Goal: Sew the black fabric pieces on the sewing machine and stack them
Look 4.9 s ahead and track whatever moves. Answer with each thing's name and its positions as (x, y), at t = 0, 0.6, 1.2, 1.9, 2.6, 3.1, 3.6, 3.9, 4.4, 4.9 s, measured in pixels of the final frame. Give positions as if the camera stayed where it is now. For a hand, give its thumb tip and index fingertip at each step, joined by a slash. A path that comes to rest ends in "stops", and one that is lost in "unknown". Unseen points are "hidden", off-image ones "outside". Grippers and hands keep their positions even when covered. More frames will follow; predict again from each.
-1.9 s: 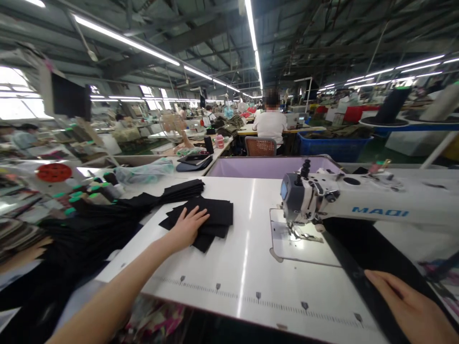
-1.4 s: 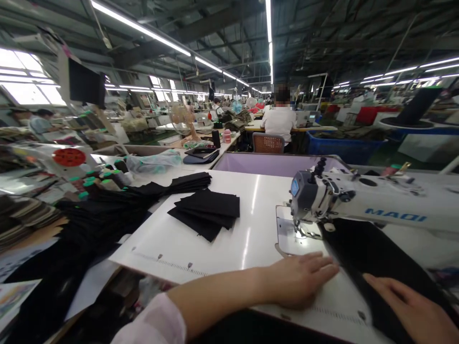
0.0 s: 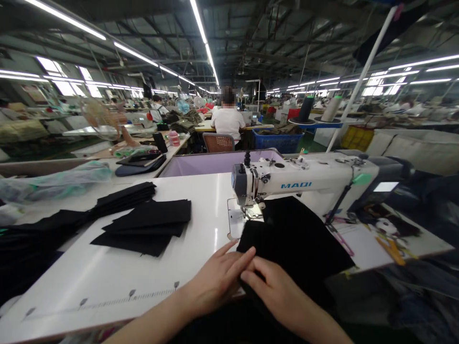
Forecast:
black fabric piece: (264, 263) (240, 269) (239, 246) (237, 245) (238, 248) (243, 249) (221, 238) (220, 237) (219, 235) (219, 233)
left hand: (238, 276)/(256, 253) (197, 296)/(222, 275) (213, 246)/(213, 236) (221, 236)/(216, 242) (218, 238)/(211, 244) (227, 240)/(234, 222) (241, 238)/(246, 222) (241, 236)/(247, 220) stops
right hand: (248, 268)/(246, 280) (282, 272)/(281, 239) (268, 250)/(261, 249) (260, 244)/(255, 239) (264, 247)/(259, 241) (260, 247)/(257, 240) (249, 236)/(244, 229) (249, 234)/(243, 227) stops

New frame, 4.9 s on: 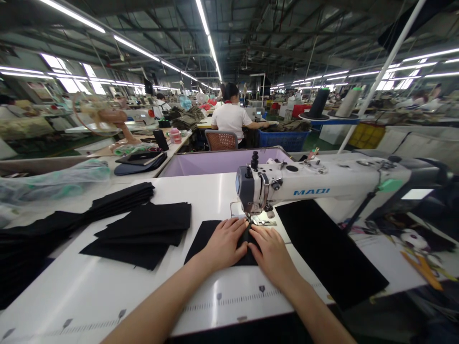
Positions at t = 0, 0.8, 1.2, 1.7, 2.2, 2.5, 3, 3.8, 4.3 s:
black fabric piece: (221, 243) (222, 230) (222, 214) (219, 212) (220, 211) (219, 211) (219, 210) (219, 210) (217, 218)
left hand: (246, 244)/(251, 224) (247, 262)/(254, 251) (244, 237)/(250, 231) (241, 231)/(247, 223) (240, 232)/(248, 222) (240, 232)/(248, 222) (240, 231)/(248, 222) (240, 231)/(245, 218) (230, 232)/(239, 226)
right hand: (253, 243)/(248, 233) (258, 260)/(251, 249) (253, 240)/(248, 236) (253, 254)/(250, 240) stops

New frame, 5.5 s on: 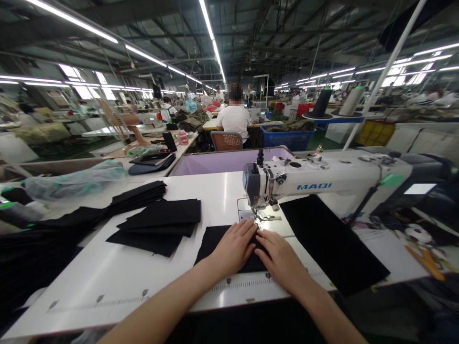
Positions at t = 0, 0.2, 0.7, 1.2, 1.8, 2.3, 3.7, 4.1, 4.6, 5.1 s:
black fabric piece: (231, 248) (231, 240) (229, 236) (230, 234) (230, 225) (228, 208) (194, 170) hidden hidden hidden
black fabric piece: (332, 240) (332, 240) (332, 240) (332, 240) (332, 240) (332, 240) (331, 238) (300, 265) (261, 277) (250, 251)
left hand: (252, 244)/(256, 230) (255, 237)/(259, 223) (254, 233)/(258, 220) (254, 234)/(258, 219) (258, 258)/(262, 246) (254, 230)/(258, 225) (169, 184)/(188, 168) (204, 264)/(210, 228) (220, 302)/(246, 272) (227, 241)/(227, 248)
right hand: (259, 249)/(255, 237) (258, 244)/(255, 232) (257, 240)/(255, 229) (258, 242)/(256, 230) (266, 254)/(260, 243) (259, 232)/(256, 226) (296, 235)/(298, 239) (267, 260)/(268, 270) outside/(282, 273) (279, 245)/(284, 226)

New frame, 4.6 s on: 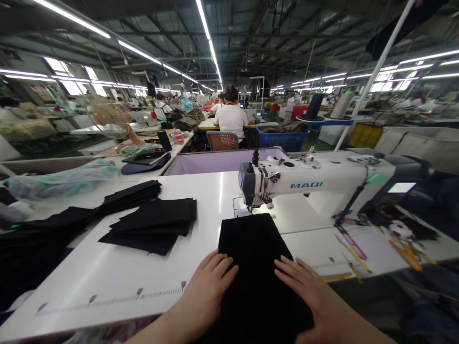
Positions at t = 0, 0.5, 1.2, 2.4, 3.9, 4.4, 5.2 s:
black fabric piece: (255, 272) (246, 247) (250, 246) (254, 252) (228, 233) stops
left hand: (216, 298)/(241, 269) (223, 239)/(223, 246) (218, 252)/(218, 259) (227, 240)/(222, 249) (248, 234)/(254, 222) (248, 232)/(253, 220) (251, 261)/(259, 251)
right hand: (294, 338)/(276, 268) (273, 242)/(278, 223) (271, 242)/(262, 231) (277, 247)/(271, 245) (255, 234)/(250, 228) (256, 233)/(250, 225) (264, 257)/(256, 247)

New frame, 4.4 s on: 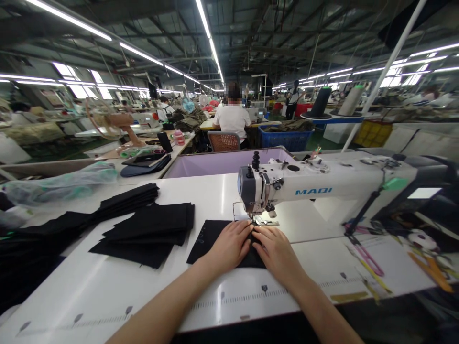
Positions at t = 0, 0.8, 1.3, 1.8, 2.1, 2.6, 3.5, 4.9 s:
black fabric piece: (224, 243) (224, 241) (224, 224) (222, 209) (221, 210) (218, 214) (226, 262) (225, 243)
left hand: (248, 241)/(254, 227) (252, 275)/(261, 263) (250, 251)/(256, 243) (247, 228)/(251, 224) (244, 227)/(248, 217) (225, 222)/(228, 223) (241, 253)/(235, 238) (247, 243)/(252, 227)
right hand: (257, 242)/(251, 234) (266, 272)/(258, 260) (260, 248)/(253, 243) (258, 239)/(252, 236) (261, 249)/(255, 238) (262, 252)/(256, 241) (256, 258)/(249, 244) (255, 247)/(250, 236)

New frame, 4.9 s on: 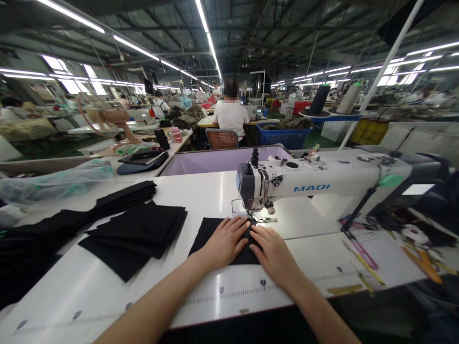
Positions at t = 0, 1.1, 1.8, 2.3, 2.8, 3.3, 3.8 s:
black fabric piece: (224, 240) (222, 217) (220, 208) (222, 241) (219, 240) (139, 249) hidden
stack of folded black fabric: (136, 236) (136, 236) (136, 236) (136, 236) (136, 236) (131, 255) (137, 246)
left hand: (246, 240)/(251, 224) (247, 240)/(255, 233) (242, 226)/(245, 213) (236, 263)/(240, 246) (81, 293)/(71, 278) (96, 274)/(87, 259) (106, 269)/(98, 254)
right hand: (253, 244)/(248, 233) (256, 236)/(251, 237) (255, 244)/(251, 232) (245, 270)/(244, 248) (220, 230)/(223, 226) (129, 256)/(135, 233) (138, 217)/(141, 213)

